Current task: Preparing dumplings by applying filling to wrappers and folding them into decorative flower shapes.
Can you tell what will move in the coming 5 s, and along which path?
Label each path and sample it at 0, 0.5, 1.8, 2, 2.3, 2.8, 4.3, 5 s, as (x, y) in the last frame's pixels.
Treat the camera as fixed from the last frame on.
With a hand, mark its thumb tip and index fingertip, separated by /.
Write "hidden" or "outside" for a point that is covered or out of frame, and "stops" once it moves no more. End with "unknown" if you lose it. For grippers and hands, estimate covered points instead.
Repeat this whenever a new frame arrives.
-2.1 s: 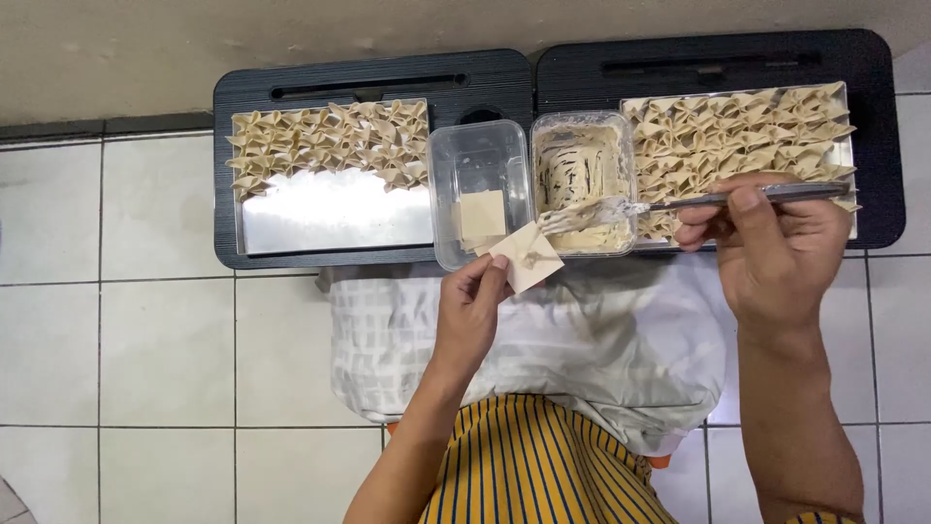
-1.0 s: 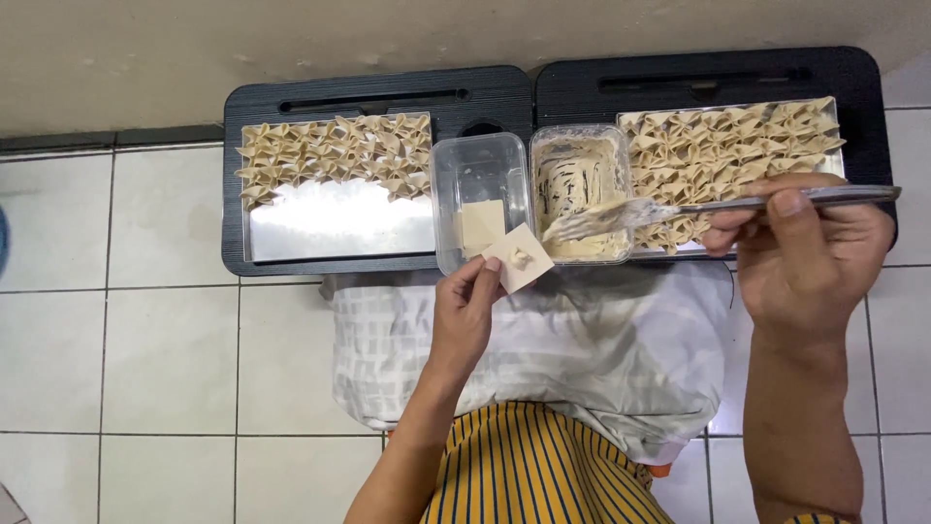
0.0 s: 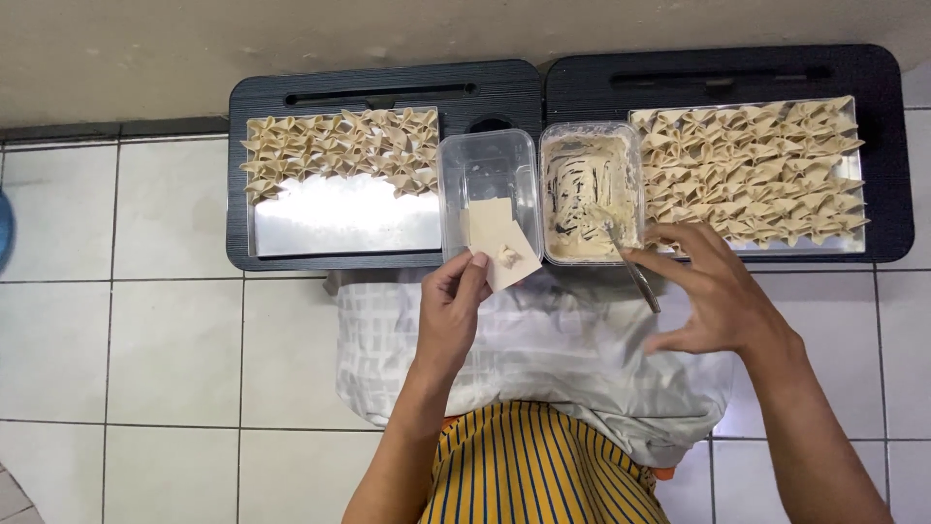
dumpling wrapper: (506, 256) (523, 272) (525, 278) (523, 280) (521, 285) (525, 287) (533, 309) (536, 279)
left hand: (481, 261)/(500, 276) (495, 275)/(516, 276) (532, 294)/(540, 266) (531, 289)/(536, 276) (536, 296)/(543, 282) (534, 298)/(540, 287) (537, 318)/(531, 309) (546, 298)/(538, 287)
right hand: (635, 360)/(626, 253) (555, 292)/(548, 282) (541, 269)/(547, 270) (540, 273)/(546, 274) (537, 273)/(542, 277) (532, 278)/(539, 262) (543, 302)/(546, 288) (546, 278)/(555, 256)

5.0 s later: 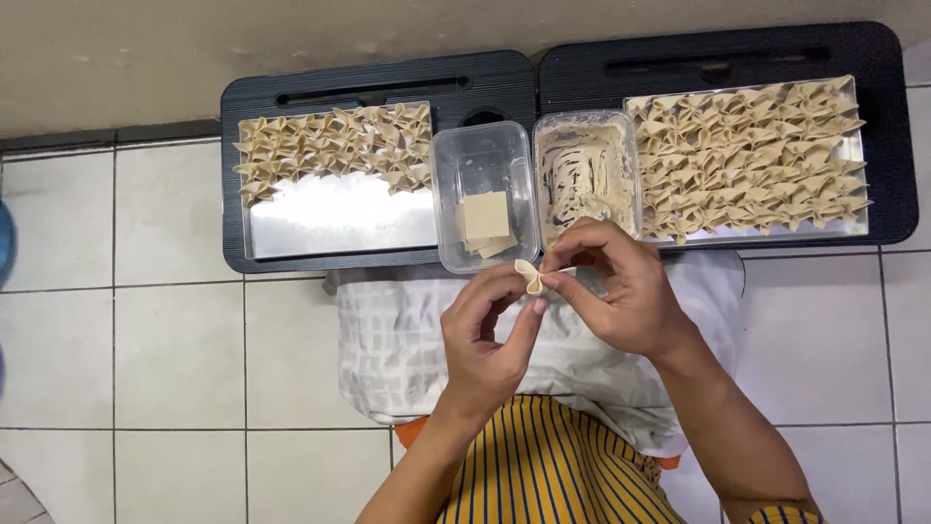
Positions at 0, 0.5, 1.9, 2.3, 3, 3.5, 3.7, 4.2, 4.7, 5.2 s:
dumpling wrapper: (534, 277) (530, 275) (518, 278) (516, 277) (520, 279) (521, 286) (522, 289) (521, 294) (523, 297) (524, 307)
left hand: (544, 296)/(536, 285) (528, 289)/(524, 285) (511, 286)/(508, 285) (511, 290)/(509, 283) (509, 291)/(510, 286) (514, 297)/(512, 290) (510, 296)/(511, 291) (515, 303)/(513, 295) (524, 309)/(516, 294) (522, 317)/(515, 306)
right hand: (545, 275)/(553, 253) (545, 281)/(557, 253) (544, 286)/(538, 290) (539, 281)/(536, 281) (539, 281)/(535, 276) (535, 280)/(541, 271) (530, 290)/(547, 268) (533, 293)/(554, 265) (533, 294)/(554, 266) (528, 303)/(547, 276)

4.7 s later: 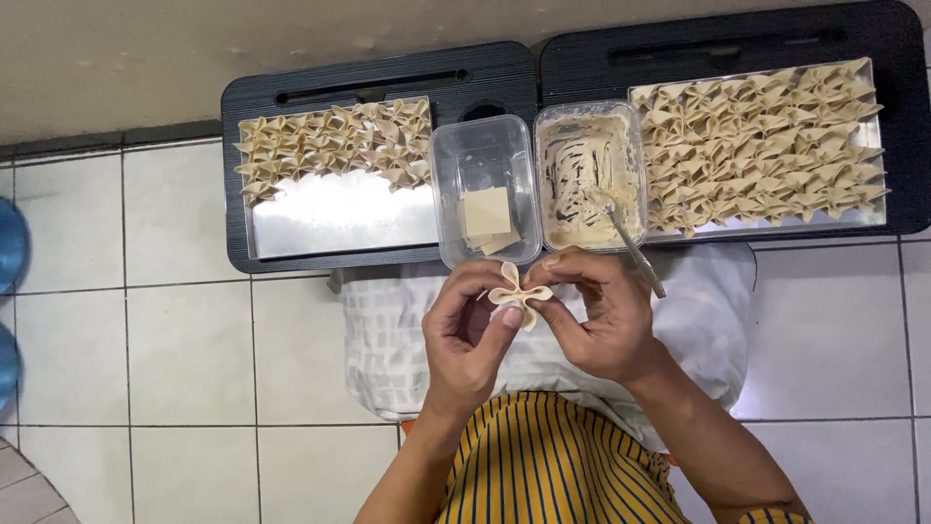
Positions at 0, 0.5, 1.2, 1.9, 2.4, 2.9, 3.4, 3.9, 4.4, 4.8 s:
dumpling wrapper: (519, 295) (520, 306) stops
left hand: (519, 308)/(512, 292) (517, 316)/(512, 305) stops
right hand: (530, 292)/(550, 264) (525, 301)/(543, 274) (523, 311)/(544, 276) (521, 311)/(544, 282) (522, 311)/(547, 277) (522, 312)/(549, 284) (525, 308)/(549, 275) (524, 307)/(548, 272) (520, 307)/(544, 280) (520, 306)/(539, 285)

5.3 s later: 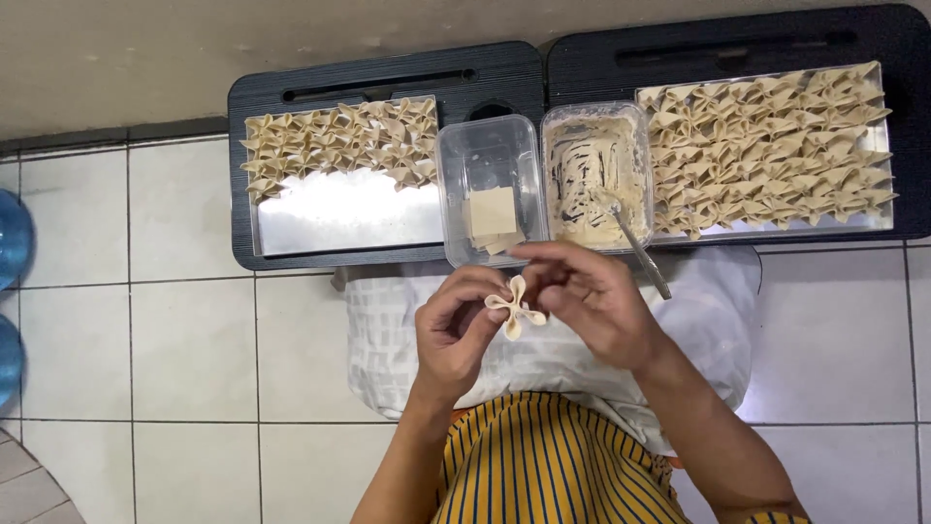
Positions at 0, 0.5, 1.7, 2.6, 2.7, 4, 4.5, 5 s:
dumpling wrapper: (515, 307) (516, 297) (504, 309) (343, 242) (316, 231) (279, 185) stops
left hand: (506, 310)/(508, 304) (506, 310)/(501, 289) (497, 307)/(498, 302) (374, 298)/(390, 294) (361, 299)/(378, 295) (332, 307)/(339, 302) (450, 270)/(453, 265) (486, 260)/(484, 238)
right hand: (545, 294)/(516, 250) (526, 283)/(517, 275) (512, 313)/(503, 296) (358, 234)/(355, 224) (330, 226)/(326, 219) (311, 228)/(310, 207) (509, 250)/(493, 202) (513, 238)/(501, 206)

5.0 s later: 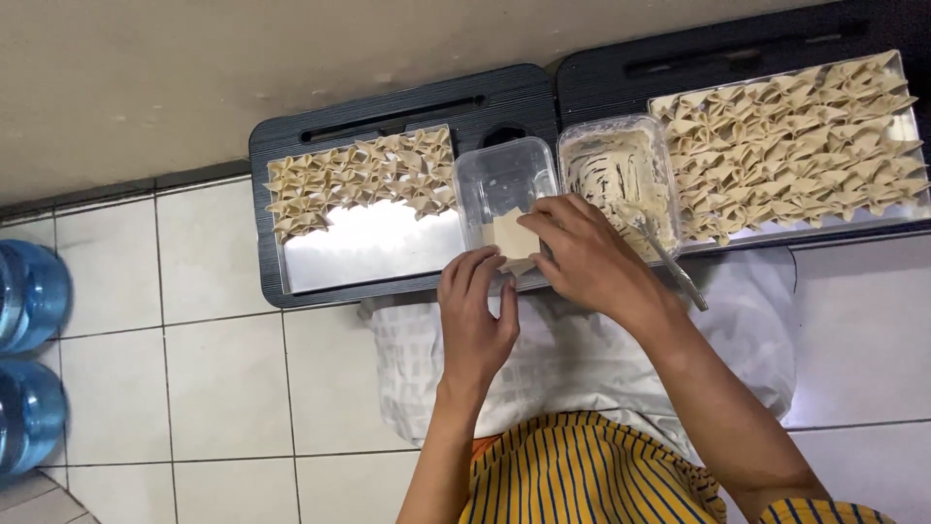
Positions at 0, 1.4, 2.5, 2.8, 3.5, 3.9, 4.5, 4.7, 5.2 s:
metal fork: (663, 253) (660, 228) (645, 261) (641, 256) (648, 187) (667, 174) (657, 201) (645, 207) (640, 209)
dumpling wrapper: (516, 236) (533, 255) (566, 246) stops
left hand: (510, 280)/(507, 258) (533, 261)/(547, 254) (560, 251)/(571, 240) (556, 244)/(564, 240) stops
right hand: (536, 256)/(522, 224) (677, 211)/(684, 184) (659, 306)/(659, 256) (645, 293)/(644, 249) (656, 188)/(651, 182) (699, 159)/(673, 167) (679, 183)/(662, 198) (664, 188)/(646, 203) (656, 189)/(641, 206)

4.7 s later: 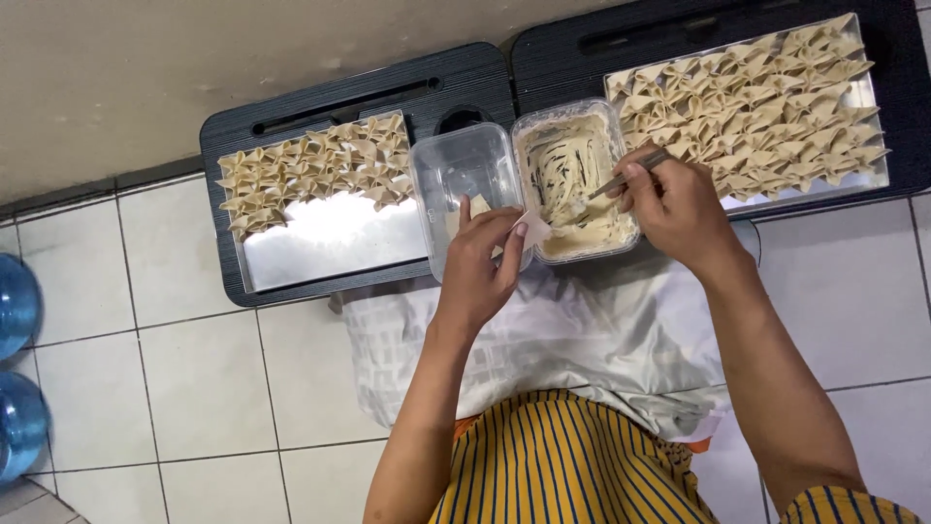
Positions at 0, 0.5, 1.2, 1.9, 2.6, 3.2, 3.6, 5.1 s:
metal fork: (614, 183) (610, 186) (631, 180) (608, 209) (624, 195) (649, 189) (630, 210) (611, 208)
right hand: (630, 163)/(613, 179) (623, 164)/(609, 183) (663, 150)/(639, 164) (625, 196)/(611, 211) (651, 174)/(630, 181) (701, 163)/(684, 168) (650, 209)/(646, 198) (616, 198)/(611, 210)

